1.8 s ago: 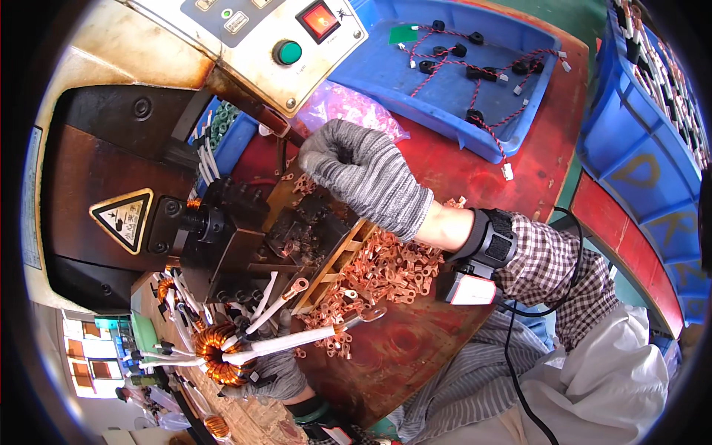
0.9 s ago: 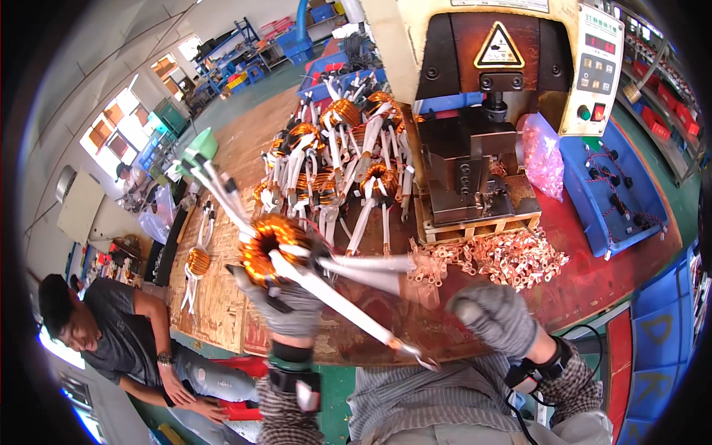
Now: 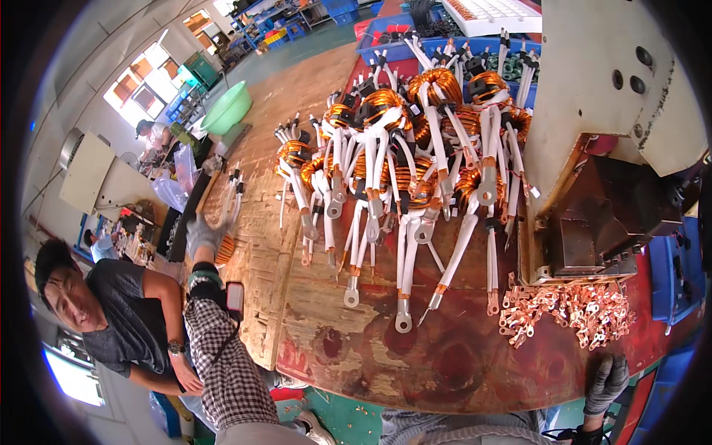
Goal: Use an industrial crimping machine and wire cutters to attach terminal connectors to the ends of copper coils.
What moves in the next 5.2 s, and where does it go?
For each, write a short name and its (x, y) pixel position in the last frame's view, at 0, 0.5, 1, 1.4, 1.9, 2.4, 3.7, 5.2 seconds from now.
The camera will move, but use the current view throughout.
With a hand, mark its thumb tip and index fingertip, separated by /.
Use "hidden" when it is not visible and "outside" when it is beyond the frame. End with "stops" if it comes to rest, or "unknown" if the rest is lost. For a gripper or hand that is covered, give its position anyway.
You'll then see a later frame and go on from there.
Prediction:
copper coil with white leads: (222, 249) (224, 239) (209, 306) (387, 349) (447, 375) (436, 377) (379, 257) (491, 294)
left hand: (226, 224)/(200, 212) (228, 248)/(215, 249) (208, 337)/(219, 299) (384, 336)/(405, 319) (375, 424)/(456, 323) (442, 395)/(396, 307) (388, 282)/(392, 245) (466, 355)/(471, 247)
right hand: (609, 361)/(610, 356) (610, 362)/(614, 352) (605, 360)/(606, 358) (522, 435)/(512, 386) (527, 442)/(486, 440) (525, 427)/(521, 394) (667, 298)/(663, 280) (605, 350)/(616, 322)

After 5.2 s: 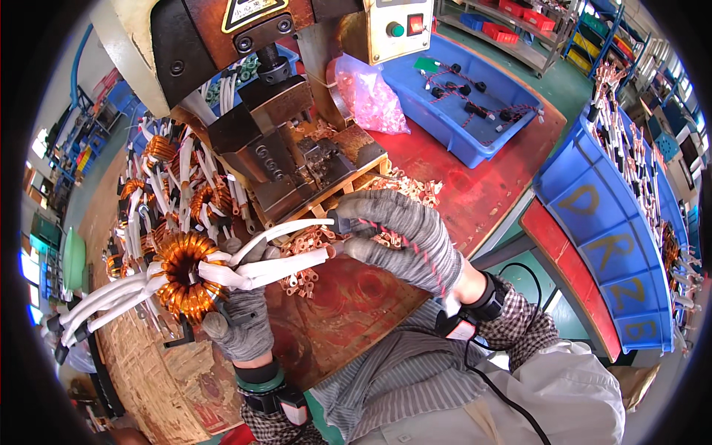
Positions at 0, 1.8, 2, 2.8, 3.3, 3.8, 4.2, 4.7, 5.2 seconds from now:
copper coil with white leads: (190, 275) (224, 292) (222, 304) (198, 269) (174, 274) (175, 269) (181, 268) (181, 267) (180, 249)
black ring sensor with twisted red wire: (345, 224) (281, 302) (286, 308) (246, 271) (220, 267) (213, 264) (220, 263) (222, 264) (227, 242)
copper ring terminal: hidden hidden hidden hidden hidden (333, 209) (325, 200) (317, 225) (316, 198)
left hand: (205, 325)/(196, 252) (228, 313)/(250, 260) (214, 296)/(245, 255) (178, 332)/(204, 246) (168, 335)/(180, 254) (161, 313)/(175, 254) (166, 311)/(179, 251) (167, 310)/(180, 249) (171, 282)/(177, 238)
right hand: (360, 243)/(347, 212) (255, 234)/(254, 224) (274, 249)/(277, 253) (338, 244)/(352, 261) (340, 251)/(340, 236) (346, 213)/(345, 214) (342, 201)/(331, 197) (329, 220)/(320, 218) (331, 193)/(318, 190)

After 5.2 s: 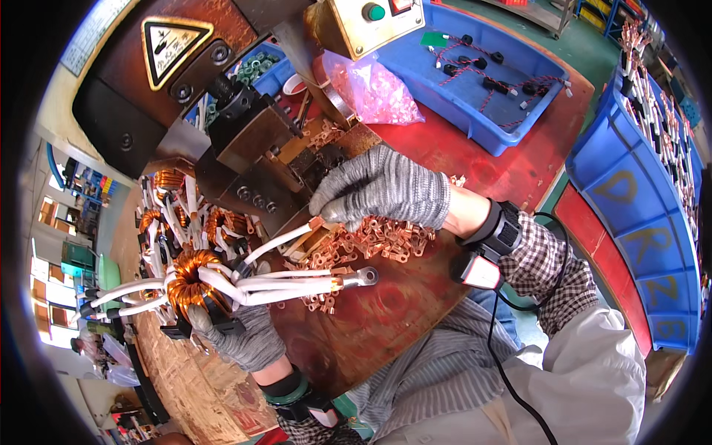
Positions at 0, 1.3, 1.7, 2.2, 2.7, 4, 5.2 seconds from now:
copper coil with white leads: (197, 283) (187, 276) (192, 276) (195, 292) (195, 319) (194, 317) (187, 296)
black ring sensor with twisted red wire: (241, 268) hidden hidden hidden (237, 334) (233, 311) hidden
copper ring terminal: (318, 222) hidden hidden (344, 227) (339, 293) hidden (298, 248)
left hand: (192, 317)/(194, 271) (185, 297)/(189, 261) (190, 299)/(191, 261) (189, 347)/(199, 260) (184, 321)/(202, 262) (192, 327)/(196, 263) (182, 329)/(190, 273)
right hand: (332, 216)/(320, 212) (308, 174)/(308, 172) (326, 141)/(327, 141) (351, 241)/(347, 240) (338, 241)/(342, 242) (333, 226)/(320, 225) (306, 181)/(304, 178)

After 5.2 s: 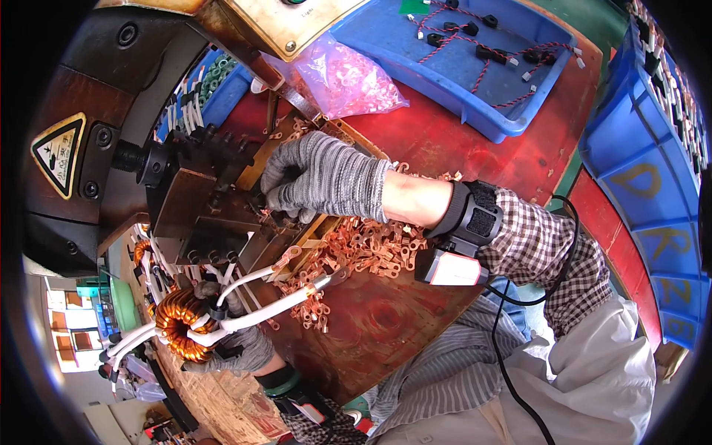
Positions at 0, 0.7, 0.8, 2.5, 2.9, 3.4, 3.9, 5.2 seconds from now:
copper coil with white leads: (186, 325) (186, 325) (186, 325) (137, 426) (256, 428) (260, 406) stops
right hand: (272, 203)/(271, 198) (279, 165)/(282, 163) (282, 161)/(284, 160) outside (374, 400)/(350, 363) (341, 373)/(338, 343) (355, 373)/(343, 346) (370, 325)/(378, 301)

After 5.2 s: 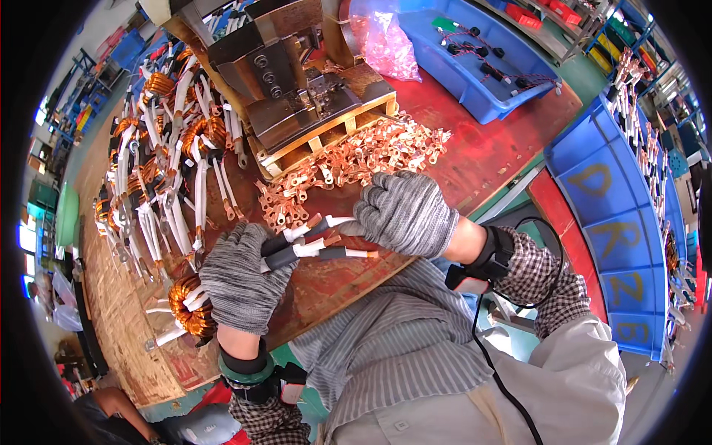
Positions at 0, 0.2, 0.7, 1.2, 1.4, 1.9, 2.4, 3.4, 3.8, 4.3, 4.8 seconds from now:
copper coil with white leads: (196, 306) (199, 296) (183, 308) (195, 306) (200, 302) (195, 309) (198, 303) (198, 304) (201, 305) (199, 297) (183, 324)
left hand: (290, 256)/(268, 237) (290, 248)/(263, 233) (255, 246)/(221, 221) (285, 254)/(258, 239) (289, 259)/(267, 237) (281, 259)/(257, 231) (302, 257)/(270, 239) (293, 260)/(271, 239) (297, 264)/(276, 243) (293, 258)/(264, 237) (192, 348)/(225, 298)
right hand: (356, 229)/(368, 209) (354, 213)/(358, 215) (348, 257)/(358, 244) (363, 251)/(381, 274) (373, 261)/(384, 267) (346, 262)/(347, 231) (343, 196)/(358, 182) (386, 155)/(391, 174) (347, 239)/(347, 227) (316, 275)/(315, 245) (273, 304)/(284, 274)

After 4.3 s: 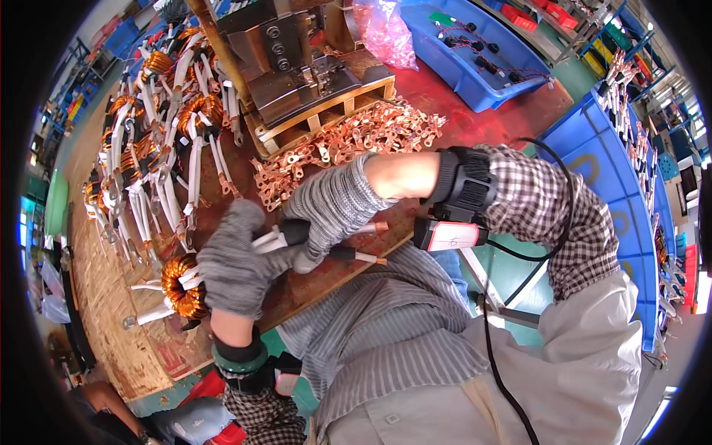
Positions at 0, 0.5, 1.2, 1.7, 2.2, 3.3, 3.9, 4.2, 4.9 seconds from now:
copper coil with white leads: (187, 287) (171, 316) (93, 359) (117, 193) (132, 230) (125, 231) (129, 209) (116, 244) (120, 255)
left hand: (282, 244)/(252, 223) (180, 343)/(212, 290) (116, 427)/(73, 284) (109, 269)/(122, 177) (132, 273)/(136, 209) (128, 247)/(133, 201) (123, 259)/(122, 208) (122, 248)/(116, 223) (128, 274)/(121, 244)
right hand: (307, 260)/(305, 231) (265, 289)/(275, 258) (350, 327)/(323, 291) (343, 154)/(343, 161) outside (354, 24)/(345, 23) (319, 116)/(321, 151) (330, 170)/(323, 157) (322, 147)/(323, 139)

